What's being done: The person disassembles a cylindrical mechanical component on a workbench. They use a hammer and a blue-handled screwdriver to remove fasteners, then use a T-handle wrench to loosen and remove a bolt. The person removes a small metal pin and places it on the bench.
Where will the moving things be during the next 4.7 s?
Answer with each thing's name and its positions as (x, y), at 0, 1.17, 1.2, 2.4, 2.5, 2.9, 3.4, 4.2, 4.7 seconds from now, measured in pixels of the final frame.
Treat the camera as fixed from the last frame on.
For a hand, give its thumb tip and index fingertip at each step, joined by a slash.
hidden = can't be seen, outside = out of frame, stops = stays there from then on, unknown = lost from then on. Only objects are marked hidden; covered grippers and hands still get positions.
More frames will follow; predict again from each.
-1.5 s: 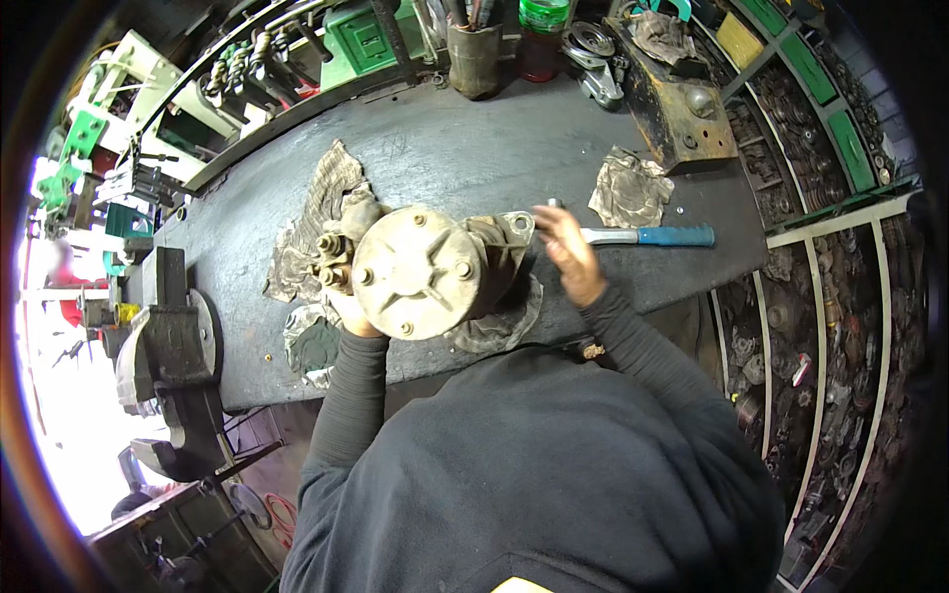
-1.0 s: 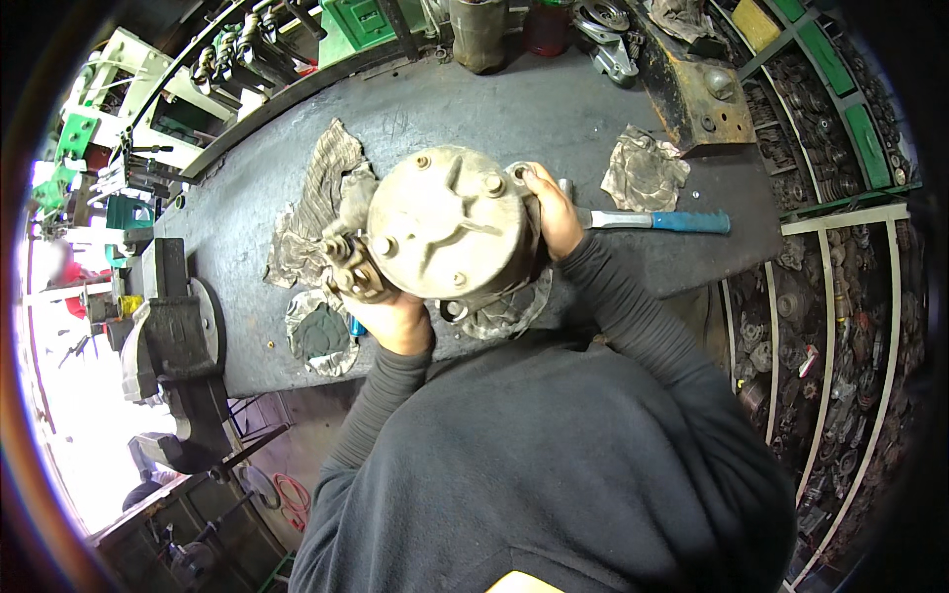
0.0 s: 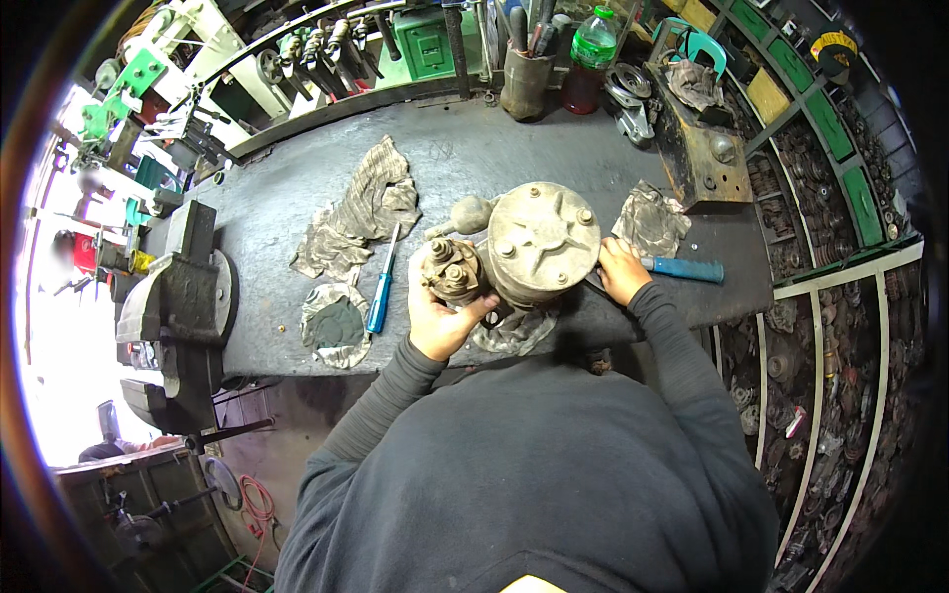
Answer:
cylindrical metal starter motor: (526, 252) (538, 282) stops
blue-handled claw hammer: (649, 264) (711, 318) (709, 328) (725, 384) (726, 385) (727, 388) stops
blue-handled screwdriver: (384, 282) (372, 278) (369, 273) (543, 95) (547, 95) (550, 102) (545, 92) (578, 88) (640, 69)
left hand: (494, 303)/(448, 244) (367, 309)/(357, 281) (360, 302)/(347, 276) outside outside outside outside outside unknown
right hand: (606, 270)/(586, 241) (698, 302)/(716, 284) (711, 309)/(722, 295) (756, 381)/(730, 353) (757, 381)/(732, 353) (761, 386)/(740, 352) (768, 395)/(753, 357) (768, 383)/(754, 343) (768, 382)/(749, 346)

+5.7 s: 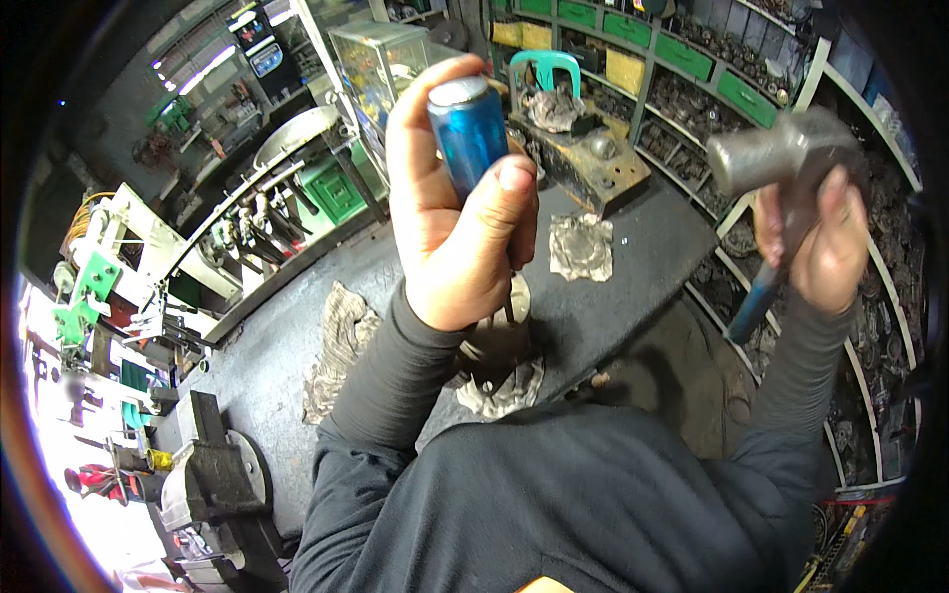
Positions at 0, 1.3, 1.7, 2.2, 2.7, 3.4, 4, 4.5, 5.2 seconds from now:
cylindrical metal starter motor: (501, 335) (501, 335) (501, 335) (501, 335) (501, 335) (501, 335) (501, 335) (523, 317) (521, 320)
blue-handled claw hammer: (790, 230) outside outside hidden (631, 201) (557, 231) (517, 248) stops
blue-handled screwdriver: (477, 163) (516, 174) (515, 177) (526, 171) (494, 188) (527, 179) (513, 250) (534, 274) (640, 273)
small metal screw: (517, 315) (517, 315) (517, 315) (517, 315) (517, 315) (517, 315) (517, 315) (573, 316) (630, 328)
left hand: (530, 159)/(464, 62) (562, 168)/(524, 114) (562, 188)/(521, 120) (582, 192)/(541, 114) (566, 201)/(510, 104) (612, 213)/(571, 124) (465, 365)/(391, 269) (501, 369)/(462, 329) (500, 363)/(457, 338)

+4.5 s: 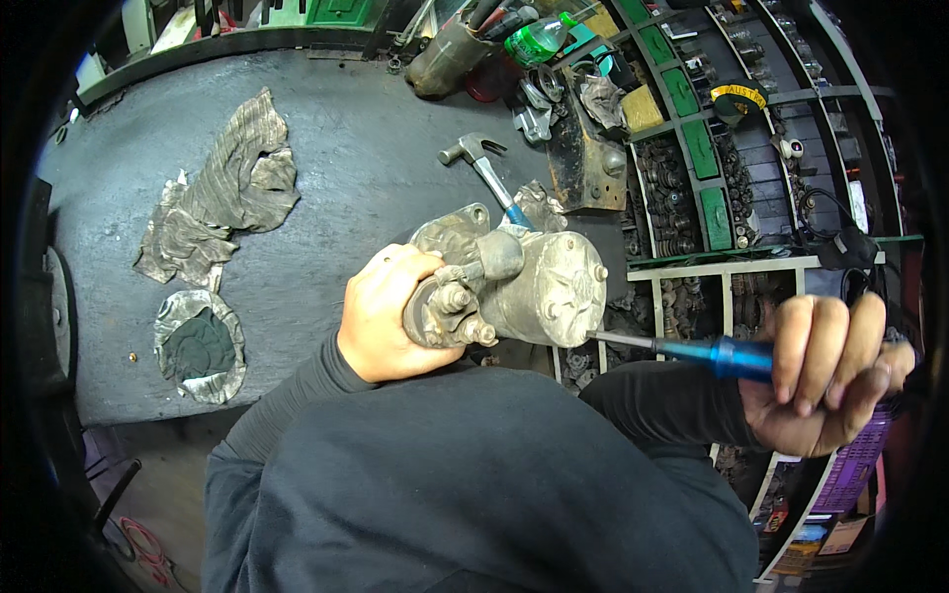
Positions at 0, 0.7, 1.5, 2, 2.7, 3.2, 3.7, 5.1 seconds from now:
cylindrical metal starter motor: (512, 288) (508, 284) (508, 292) (508, 299) (504, 277) (498, 311) stops
blue-handled screwdriver: (727, 356) (723, 370) (720, 366) (725, 400) (752, 333) (758, 316) (785, 334) (778, 330)
small metal screw: (592, 334) (597, 353) (609, 361) (615, 382) (587, 328) hidden hidden hidden
left hand: (457, 332)/(448, 267) (468, 329)/(443, 278) (479, 330)/(445, 278) (471, 324)/(450, 283) (452, 339)/(429, 255) (689, 343)/(706, 259) (691, 348)/(683, 280) (694, 338)/(693, 280)
right hand: (888, 392)/(873, 392) (860, 407)/(866, 407) (886, 372)/(863, 392) (857, 450)/(877, 422) (864, 427)/(860, 244) (836, 354)/(846, 353) (851, 436)/(867, 401) (885, 387)/(899, 303)

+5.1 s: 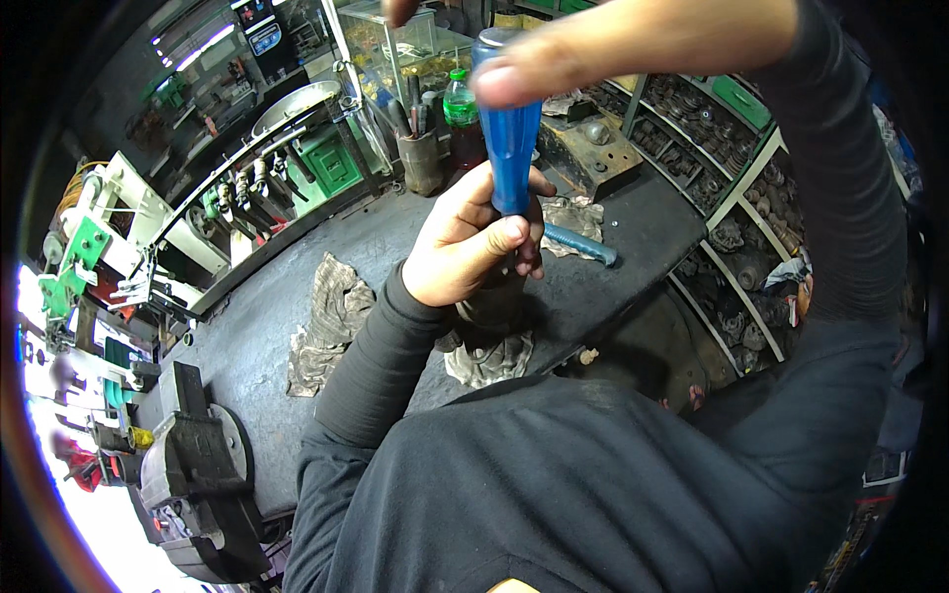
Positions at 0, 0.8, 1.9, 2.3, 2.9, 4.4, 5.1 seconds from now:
blue-handled screwdriver: (510, 160) (513, 159) (552, 152) (575, 157) (614, 158) (615, 186) (520, 127)
small metal screw: hidden hidden (571, 237) (484, 273) hidden hidden hidden
left hand: (522, 222)/(543, 182) (530, 230)/(549, 189) (502, 272)/(482, 218) (486, 291)/(476, 271) (502, 285)/(489, 275) (423, 301)/(417, 298) (388, 289)/(401, 273)
right hand: (465, 77)/(443, 33) (595, 123)/(487, 65) (526, 116)/(496, 78) (572, 137)/(539, 119) (683, 104)/(675, 70) (686, 95)/(640, 84) (559, 8)/(525, 12)

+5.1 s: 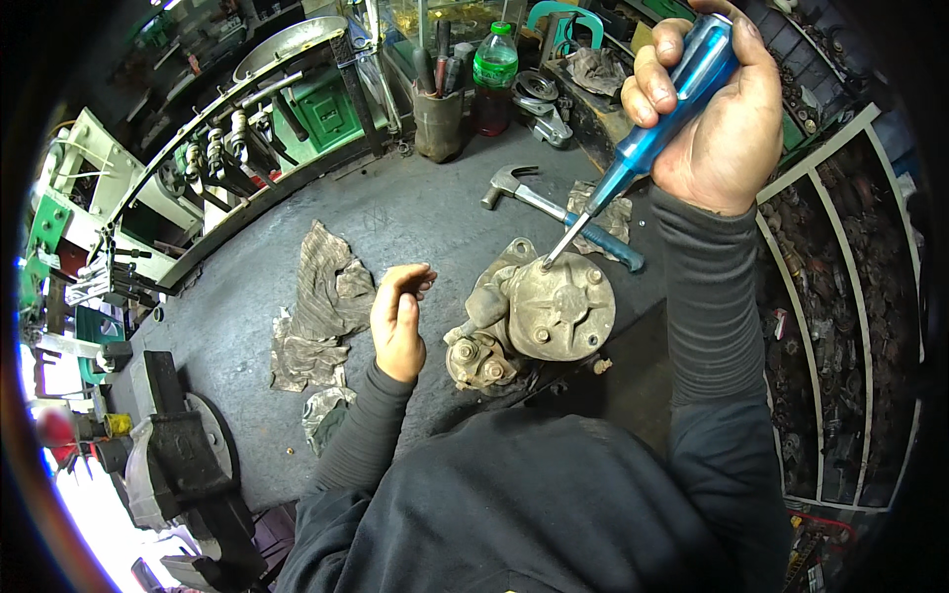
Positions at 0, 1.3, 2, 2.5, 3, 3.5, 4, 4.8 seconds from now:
blue-handled claw hammer: (565, 216) (541, 207) hidden hidden hidden hidden hidden (552, 222)
blue-handled screwdriver: (645, 145) (502, 163) (570, 157) (580, 146) (548, 151) (553, 143) (559, 161) (546, 151)
left hand: (411, 292)/(425, 269) (531, 246)/(545, 215) (562, 230)/(576, 182) (575, 219)/(582, 175) (557, 219)/(565, 176) (561, 209)/(580, 175) (563, 221)/(578, 189) (574, 235)/(587, 202)
right hand: (748, 27)/(700, 6) (527, 218)/(531, 201) unknown

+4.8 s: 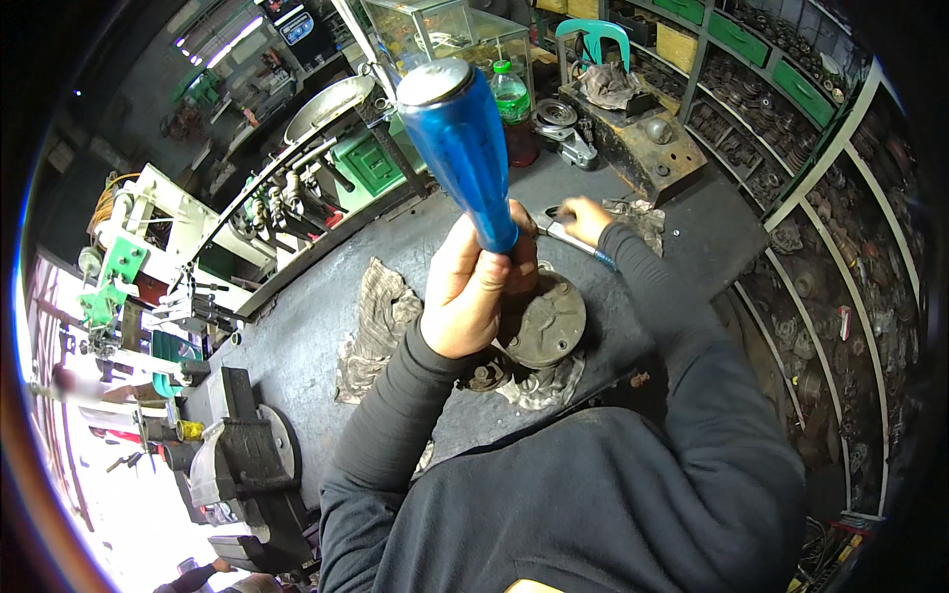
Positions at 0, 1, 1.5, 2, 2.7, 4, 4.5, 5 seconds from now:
blue-handled claw hammer: (577, 242) (625, 253) stops
blue-handled screwdriver: (474, 193) (452, 242) (641, 261) (701, 288) (690, 286) (502, 187) (520, 176) (507, 179)
left hand: (499, 256)/(530, 225) (547, 389)/(499, 322) (521, 375)/(513, 358) (523, 384)/(519, 369) (525, 388)/(522, 372) (506, 236)/(531, 180) (534, 248)/(555, 214) (515, 228)/(534, 203)
right hand: (562, 218)/(559, 206) (405, 70)/(412, 96) (575, 122)/(687, 108) (679, 12)/(805, 46) (720, 2)/(773, 141) (478, 160)/(437, 118) (481, 107)/(423, 73) (392, 158)/(419, 60)

